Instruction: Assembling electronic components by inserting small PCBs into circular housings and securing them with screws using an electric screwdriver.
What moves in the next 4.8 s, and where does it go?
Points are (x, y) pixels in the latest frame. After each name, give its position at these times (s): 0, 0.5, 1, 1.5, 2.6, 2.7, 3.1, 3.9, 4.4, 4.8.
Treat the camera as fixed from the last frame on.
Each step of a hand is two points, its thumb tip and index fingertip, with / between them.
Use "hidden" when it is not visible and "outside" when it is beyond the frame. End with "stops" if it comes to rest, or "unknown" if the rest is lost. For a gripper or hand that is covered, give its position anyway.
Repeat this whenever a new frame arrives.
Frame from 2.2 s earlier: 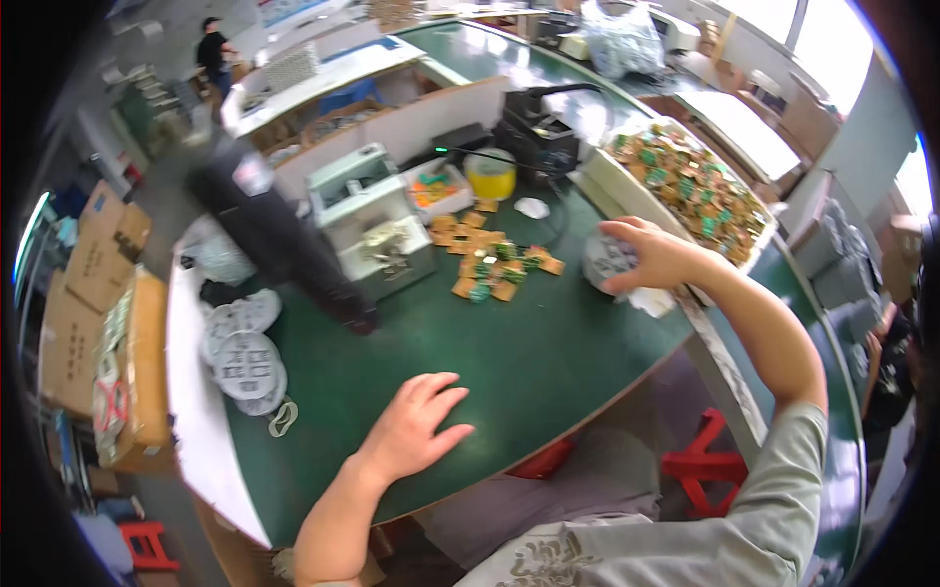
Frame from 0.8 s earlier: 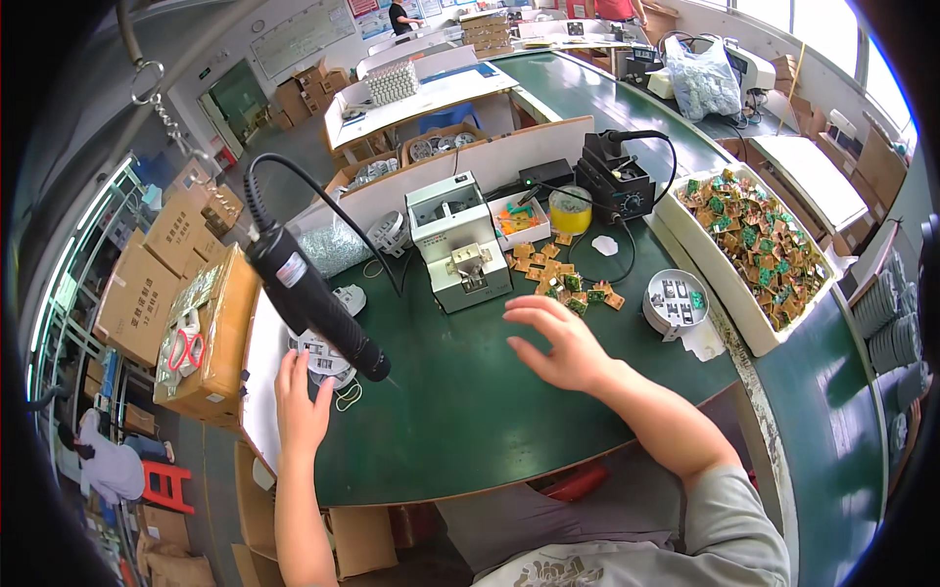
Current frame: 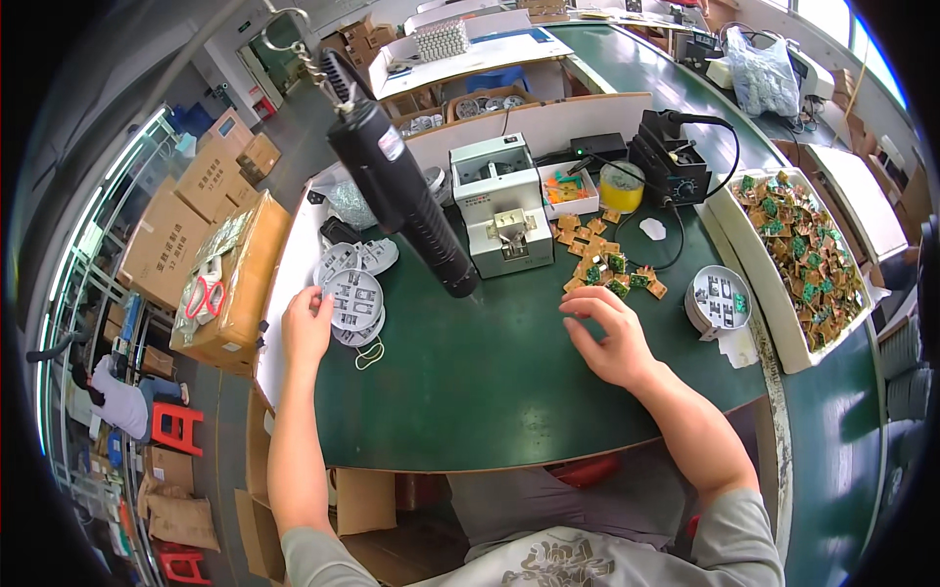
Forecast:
round gray plastic housing: (352, 299) (419, 372) (542, 370) (531, 376) (531, 388) (538, 390) (522, 379) (526, 364) (522, 365) (513, 361)
small green and brown circuit board: hidden hidden hidden hidden (623, 316) (593, 328) (567, 328) (572, 331) (568, 327) (533, 379)
left hand: (326, 303)/(318, 293) (385, 362)/(385, 359) (507, 354)/(510, 348) (507, 370)/(507, 370) (516, 375)/(508, 365) (518, 373)/(511, 365) (508, 387)/(499, 343) (525, 414)/(514, 333) (529, 403)/(518, 334) (522, 386)/(526, 372)
right hand: (573, 326)/(567, 311) (566, 334)/(559, 322) (562, 345)/(554, 339) (562, 348)/(554, 340) (630, 327)/(629, 309) (604, 336)/(599, 316) (571, 345)/(563, 326) (574, 344)/(563, 332) (572, 327)/(559, 339) (540, 392)/(544, 392)

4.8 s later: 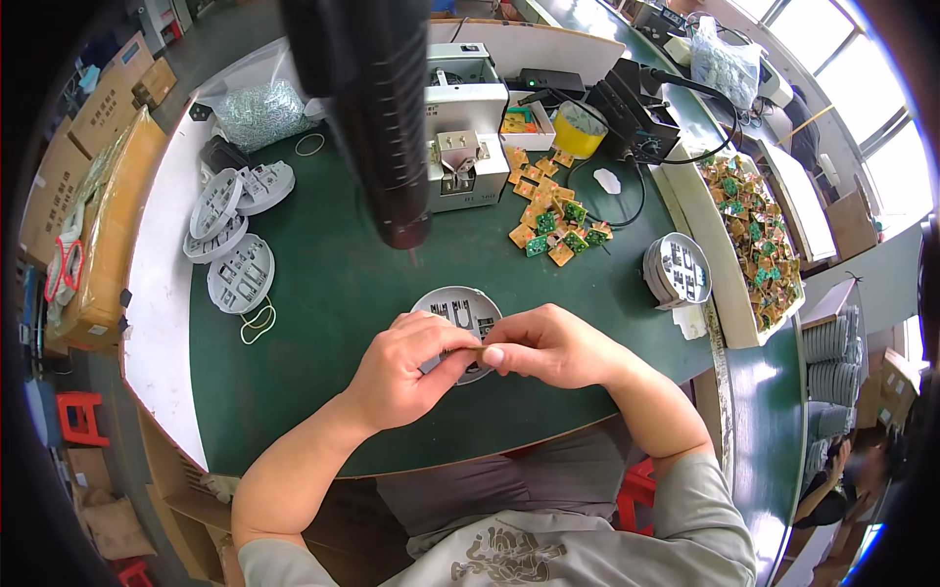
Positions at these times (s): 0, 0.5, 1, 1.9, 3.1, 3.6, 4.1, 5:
black electric screwdriver: (367, 95) (367, 95) (367, 95) (367, 95) (367, 95) (367, 95) (582, 84) (505, 48)
round gray plastic housing: (455, 330) (469, 338) (475, 339) (471, 337) (470, 335) (463, 334) (463, 341) (465, 343)
small green and brown circuit board: (480, 352) (505, 347) (512, 337) hidden (499, 325) (492, 326) (491, 335) (490, 334)
left hand: (469, 362)/(475, 344) (483, 379)/(481, 321) (486, 391)/(466, 291) (484, 389)/(467, 292) (480, 393)/(463, 284) (467, 394)/(455, 288) (476, 390)/(454, 288) (475, 392)/(456, 293)
right hand: (491, 369)/(489, 365) (515, 371)/(506, 334) (514, 345)/(512, 321) (506, 336)/(503, 314) (512, 335)/(495, 318) (496, 284)/(514, 176) (567, 93)/(512, 57) (552, 33)/(448, 49)

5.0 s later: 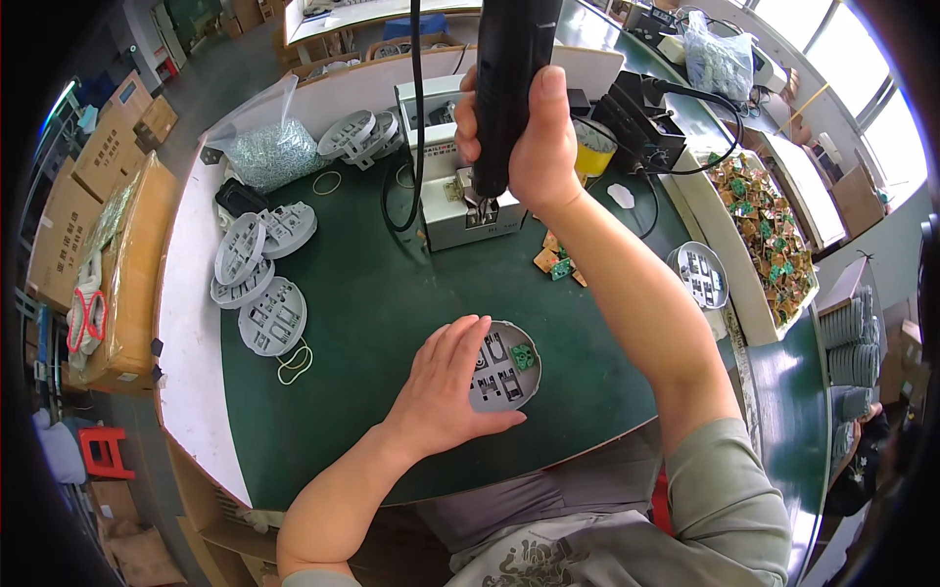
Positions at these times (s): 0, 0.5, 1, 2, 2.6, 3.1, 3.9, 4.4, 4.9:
black electric screwdriver: (511, 73) (653, 233) (642, 251) (496, 223) (258, 119) stops
round gray plastic housing: (498, 367) hidden hidden (491, 367) (506, 368) (715, 261) (709, 273) stops
round gray plastic housing: (239, 248) (239, 248) (239, 248) (239, 248) (239, 248) (239, 248) (239, 248) (248, 236) (250, 382)
small green and brown circuit board: (521, 357) hidden hidden (516, 357) (534, 360) (732, 267) (726, 277) stops
right hand: (567, 69)/(460, 83) (716, 291)/(548, 252) (685, 318)/(531, 278) (582, 277)/(496, 282) (556, 357)/(547, 352) (741, 261)/(735, 261) (741, 286)/(738, 272) (559, 295)/(552, 288) (559, 323)/(551, 318)

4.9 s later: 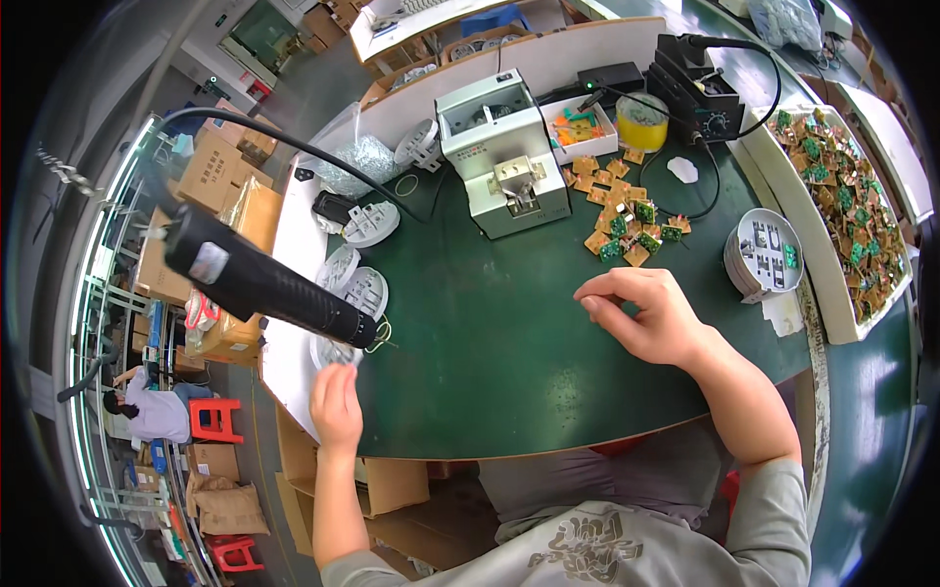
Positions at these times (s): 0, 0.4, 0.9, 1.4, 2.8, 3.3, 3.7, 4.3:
round gray plastic housing: (335, 349) (514, 376) (571, 337) (548, 346) hidden hidden (542, 349) (541, 350)
small green and brown circuit board: hidden hidden hidden hidden (586, 311) (591, 299) (581, 322) (578, 338)
left hand: (351, 375)/(349, 367) (495, 425)/(507, 424) (531, 351)/(528, 316) (558, 394)/(530, 300) unknown
right hand: (593, 306)/(584, 301) (573, 322)/(565, 312) (599, 306)/(593, 289) (683, 236)/(685, 218) (590, 310)/(578, 299) (601, 290)/(584, 299) (589, 340)/(579, 311) (591, 350)/(574, 315)

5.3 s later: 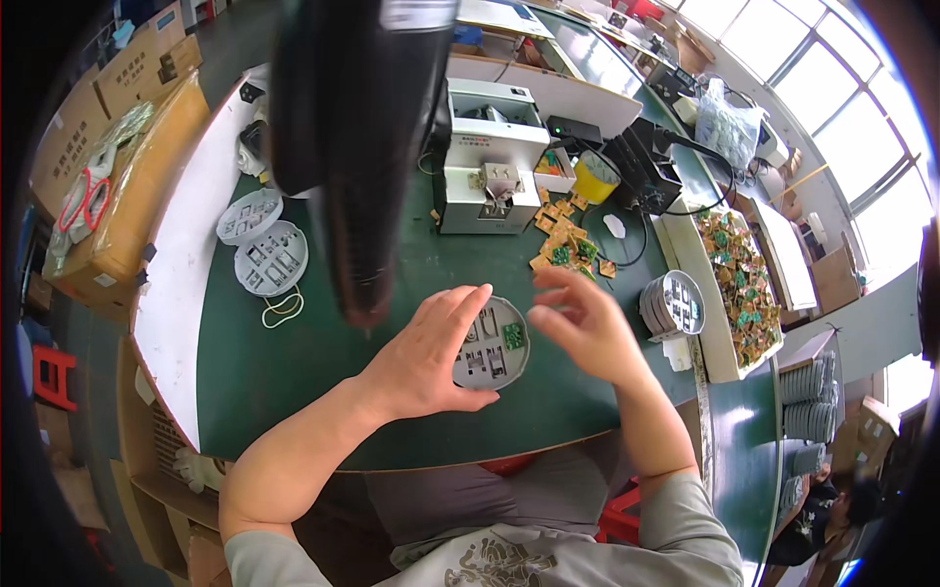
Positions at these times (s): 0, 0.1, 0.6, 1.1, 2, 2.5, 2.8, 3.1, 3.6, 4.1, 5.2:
black electric screwdriver: (367, 132) (367, 132) (635, 134) (581, 101) (635, 245) (621, 243) (622, 250) (625, 254) (513, 66) (397, 99) (397, 99)
round gray plastic housing: (486, 343) (488, 345) (484, 346) (482, 346) hidden hidden hidden (483, 350) (469, 350) (449, 342) (682, 290)
right hand: (535, 317)/(538, 275) (511, 300)/(532, 198) (701, 137)/(559, 98) (620, 105)/(537, 86) (696, 279)/(562, 235) (671, 280)/(536, 251) (672, 298)/(535, 265) (675, 299)/(540, 270) (602, 64)/(531, 80) (559, 315)/(543, 308) (711, 275)/(703, 270)

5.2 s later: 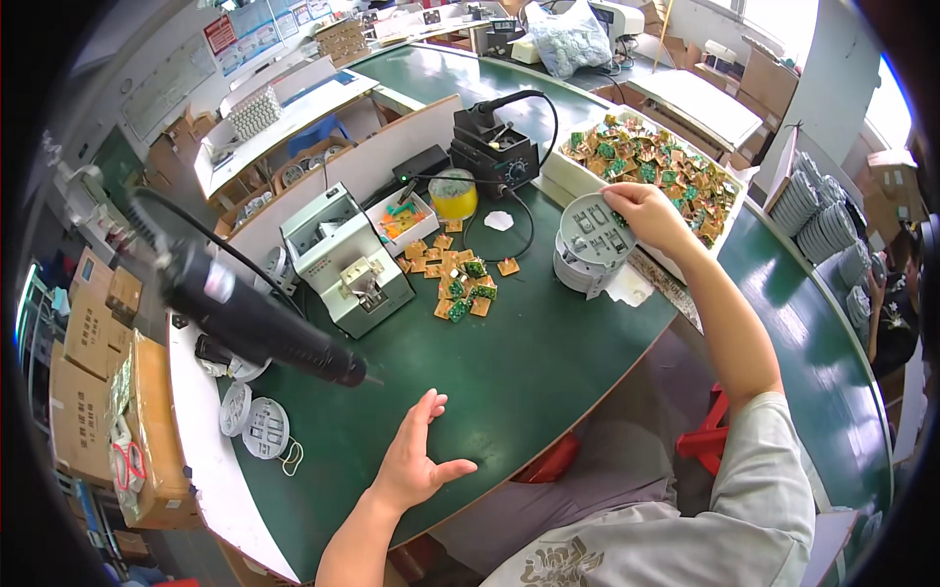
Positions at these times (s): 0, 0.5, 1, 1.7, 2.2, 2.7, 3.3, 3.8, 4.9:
round gray plastic housing: (235, 408) (235, 408) (235, 408) (235, 408) (235, 408) (235, 408) (235, 408) (229, 412) (425, 378)
round gray plastic housing: (264, 429) (264, 429) (264, 429) (264, 429) (264, 429) (265, 425) (269, 394) stops
left hand: (479, 470)/(434, 392) (481, 465)/(445, 397) (482, 464)/(447, 399) (478, 451)/(452, 407) (258, 459)/(227, 445) (288, 451)/(258, 438) (282, 446)/(254, 436) (248, 445)/(241, 433) (454, 438)/(385, 365)
right hand: (612, 197)/(604, 198) (605, 208)/(601, 211) (578, 258)/(587, 207) (485, 324)/(477, 282) (439, 360)/(429, 347) (448, 354)/(436, 343) unknown

